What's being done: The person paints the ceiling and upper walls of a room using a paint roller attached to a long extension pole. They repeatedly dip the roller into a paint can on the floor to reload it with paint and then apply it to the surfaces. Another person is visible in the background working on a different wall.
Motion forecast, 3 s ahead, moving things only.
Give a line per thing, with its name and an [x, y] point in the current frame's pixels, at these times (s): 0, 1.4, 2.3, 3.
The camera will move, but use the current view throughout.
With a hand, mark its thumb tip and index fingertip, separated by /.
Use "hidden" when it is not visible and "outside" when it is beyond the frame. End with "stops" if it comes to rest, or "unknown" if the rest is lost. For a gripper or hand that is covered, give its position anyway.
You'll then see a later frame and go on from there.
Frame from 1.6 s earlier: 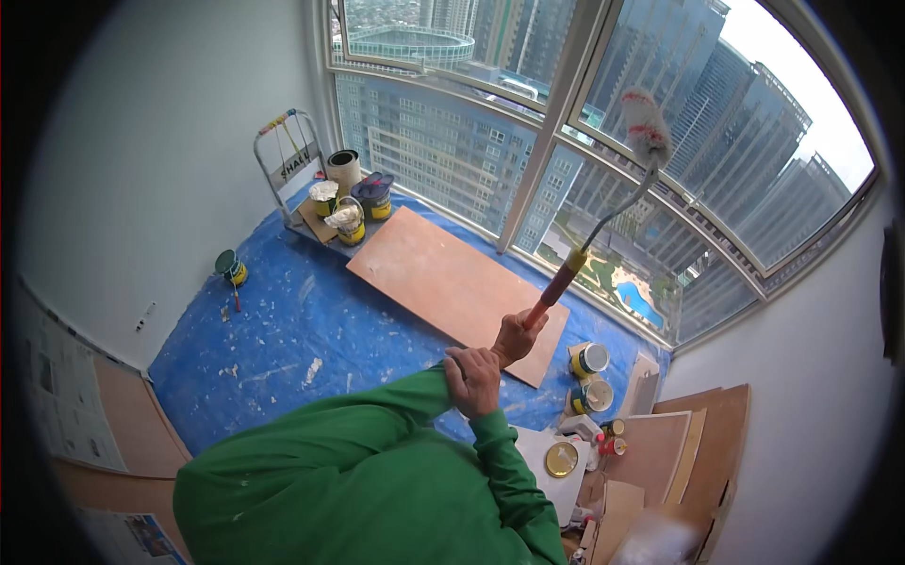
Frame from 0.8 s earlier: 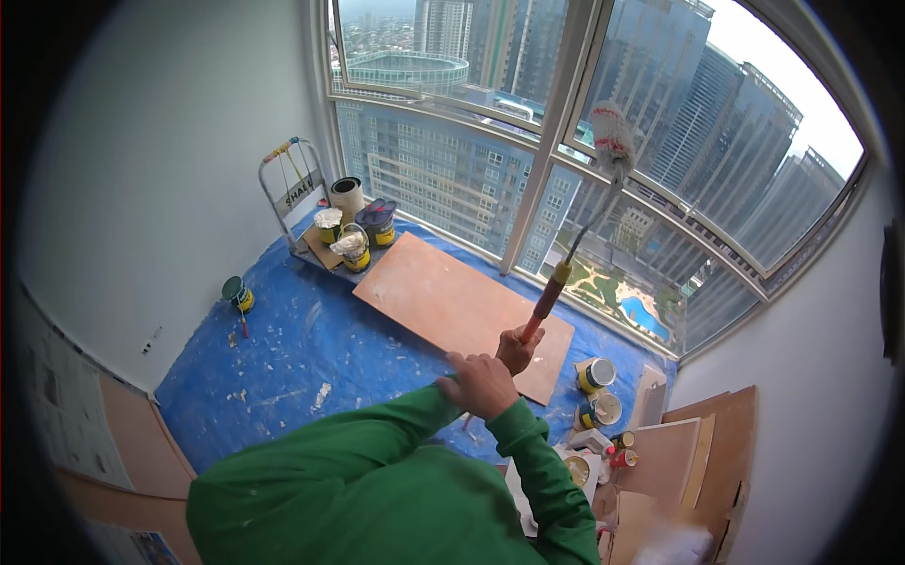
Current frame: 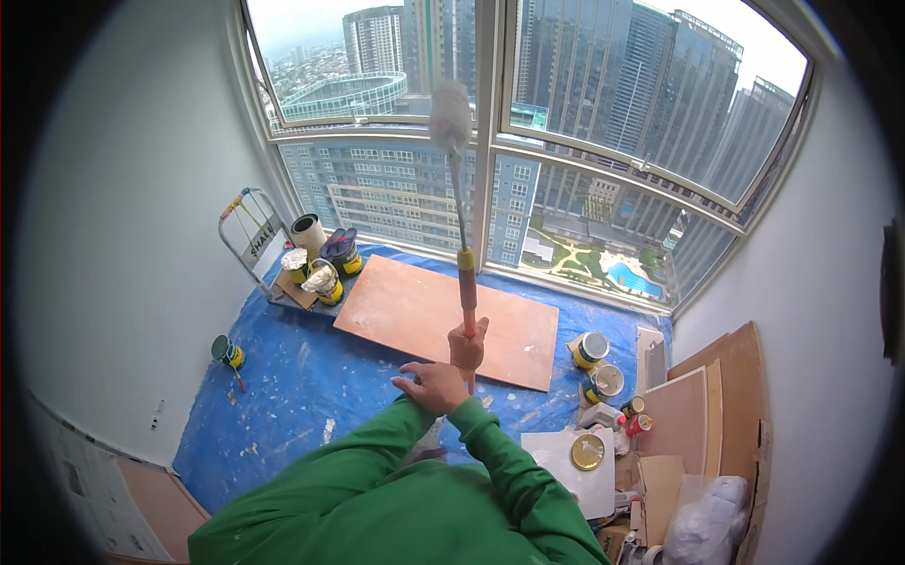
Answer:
paint roller on orange extension pole: [470, 322] [525, 322] [537, 323] [535, 325]
left hand: [484, 320]/[481, 338] [536, 323]/[531, 338] [547, 328]/[544, 310] [545, 326]/[543, 326]
right hand: [398, 380]/[407, 369] [453, 361]/[456, 357] [463, 357]/[466, 354] [460, 358]/[462, 358]

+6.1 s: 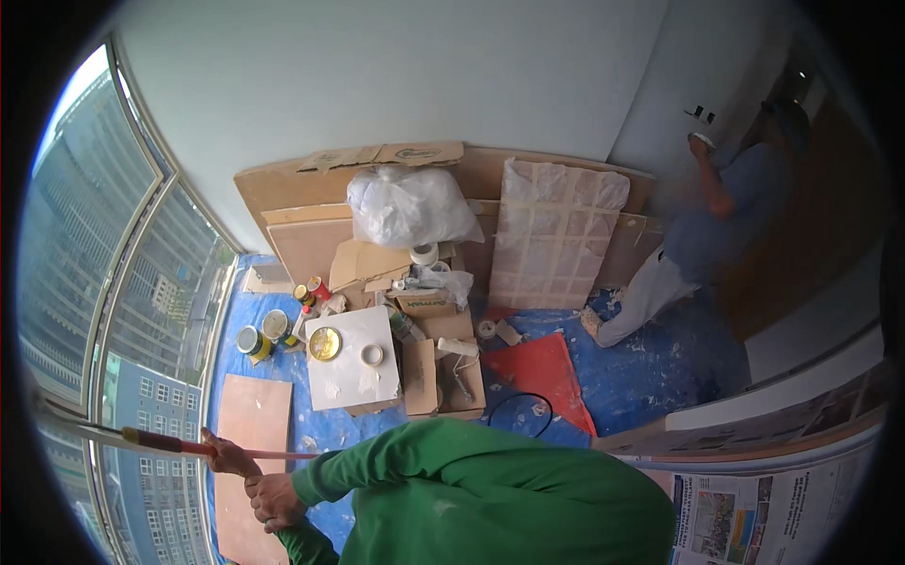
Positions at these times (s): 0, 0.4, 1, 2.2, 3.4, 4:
paint roller on orange extension pole: hidden hidden [215, 467] [221, 479] outside hidden
right hand: [273, 532]/[275, 520] [275, 543]/[275, 535] [263, 535]/[262, 529] [273, 546]/[272, 541] outside [326, 518]/[323, 512]

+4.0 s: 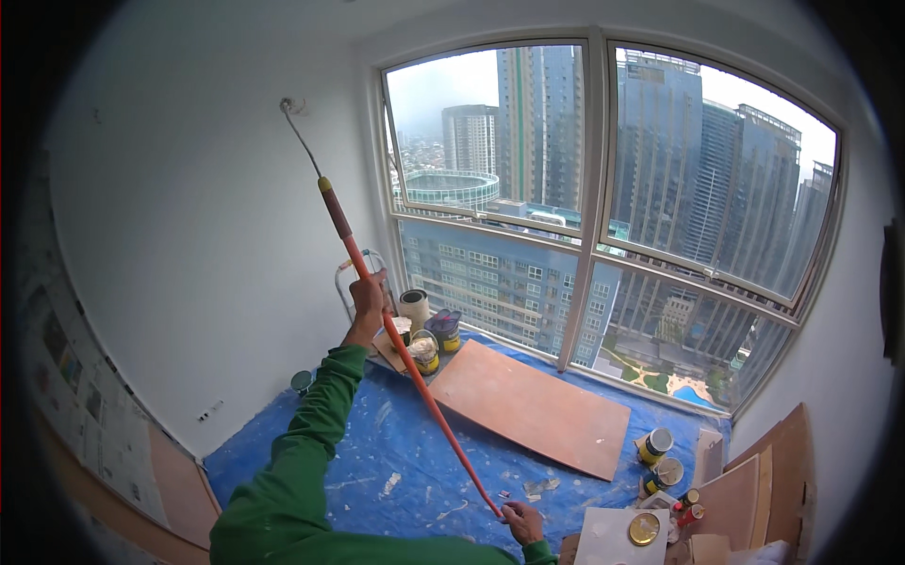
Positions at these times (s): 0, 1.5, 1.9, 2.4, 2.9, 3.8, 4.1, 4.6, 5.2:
paint roller on orange extension pole: [389, 325] [455, 398] [440, 400] [455, 397] [468, 400] [478, 393] [482, 393] [497, 395] [481, 387]
left hand: [387, 269]/[380, 286] [469, 391]/[467, 409] [457, 394]/[455, 411] [470, 392]/[463, 407] [487, 396]/[478, 410] [494, 392]/[488, 406] [497, 390]/[490, 406] [511, 393]/[502, 407] [501, 388]/[490, 401]
right hand: [503, 509]/[506, 505] outside outside outside outside outside outside outside [518, 563]/outside

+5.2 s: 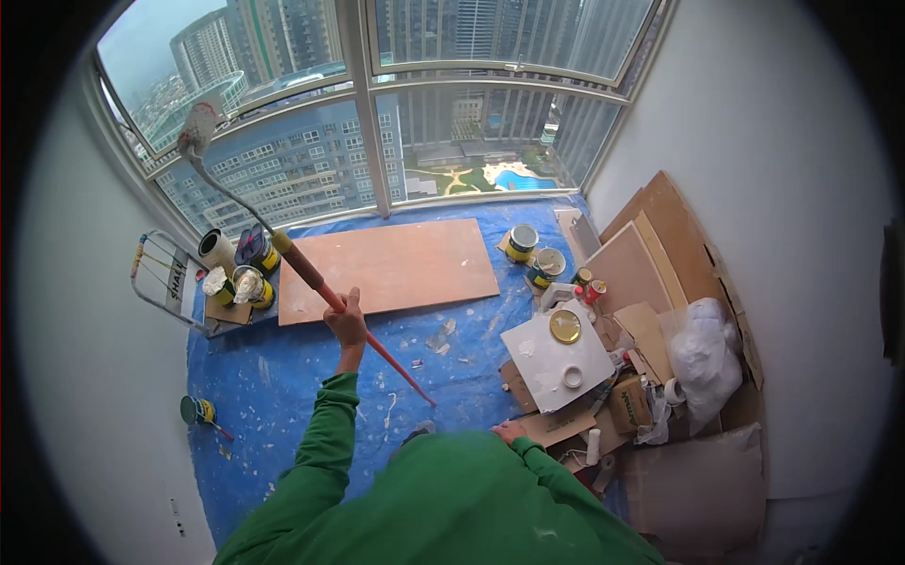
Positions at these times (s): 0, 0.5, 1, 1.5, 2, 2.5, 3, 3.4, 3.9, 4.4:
paint roller on orange extension pole: [335, 302] [361, 321] [419, 318] [474, 334] [528, 328] [566, 273] [578, 248] [584, 238] [592, 207] [588, 194]
left hand: [356, 288]/[355, 310] [384, 310]/[377, 328] [419, 250]/[406, 284] [472, 240]/[459, 266] [543, 338]/[540, 342] [570, 295]/[567, 299] [579, 279]/[576, 285] [579, 261]/[580, 266] [584, 225]/[587, 230] [581, 212]/[582, 217]
right hand: [493, 428]/[498, 431] [488, 455]/[487, 459] [504, 477]/[513, 472] [542, 502]/[550, 504] [577, 540]/[583, 543] [612, 437]/[621, 438] [642, 349]/[655, 345] [656, 272]/[664, 266] [645, 188]/[646, 191] [633, 166]/[638, 168]

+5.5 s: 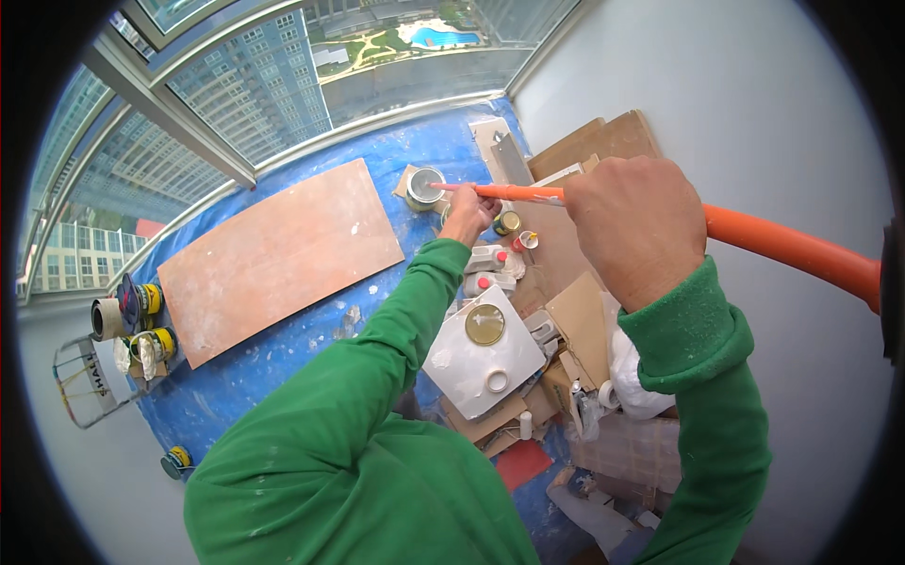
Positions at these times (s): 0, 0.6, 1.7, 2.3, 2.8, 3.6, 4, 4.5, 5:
paint roller on orange extension pole: [485, 191] [482, 205] [481, 239] [479, 243] [487, 242] [496, 206] [485, 221] [482, 250] [479, 275]
left hand: [475, 184]/[485, 184] [472, 193]/[482, 195] [474, 220]/[474, 227] [469, 225]/[471, 231] [474, 222]/[480, 227] [477, 193]/[488, 191] [471, 205]/[477, 206] [471, 231]/[478, 235] [481, 256]/[479, 260]
right hand: [600, 209]/[602, 215] [580, 220]/[582, 229] [559, 301]/[560, 305] [558, 318]/[559, 323] [579, 308]/[581, 310] [569, 242]/[574, 246] [576, 253]/[583, 261] [567, 322]/[574, 327] [561, 402]/[562, 393]

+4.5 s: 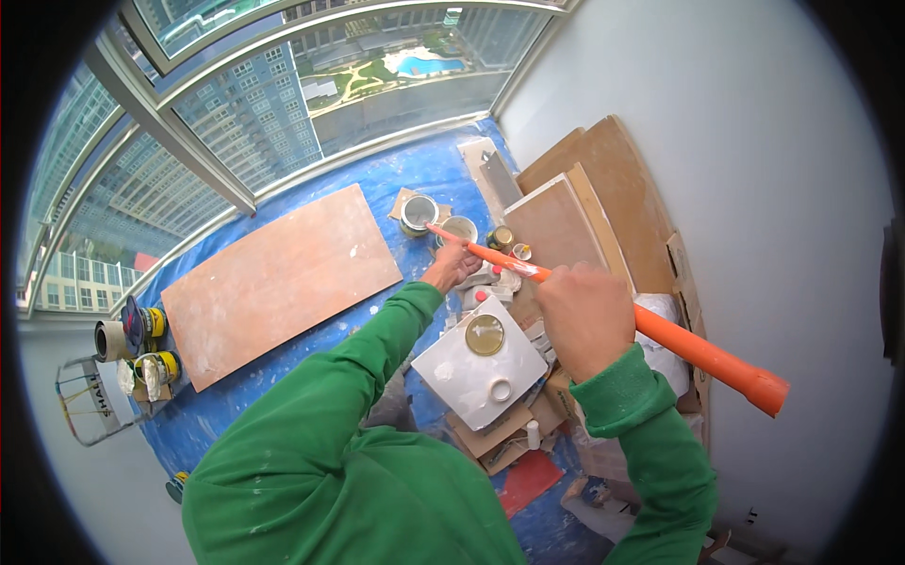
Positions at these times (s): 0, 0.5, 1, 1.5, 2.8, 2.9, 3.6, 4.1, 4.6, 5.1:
paint roller on orange extension pole: [474, 249] [473, 273] [475, 327] [472, 373] [463, 395] [462, 395] [458, 426] [519, 451] [629, 475] [653, 521]
left hand: [464, 239]/[471, 242] [475, 262]/[473, 266] [480, 326]/[482, 329] [472, 373]/[473, 373] [468, 401]/[467, 400] [468, 401]/[467, 400] [452, 389]/[449, 388] [530, 471]/[525, 466] [596, 527]/[598, 524] [615, 563]/[614, 559]
right hand: [555, 295]/[562, 299] [559, 377]/[559, 368] [547, 491]/[558, 473] [512, 528]/[521, 517] [493, 548]/[501, 544] [494, 548]/[501, 544] [467, 552]/[464, 545] [450, 550]/[440, 546] [463, 551]/[459, 543] [485, 564]/[486, 562]

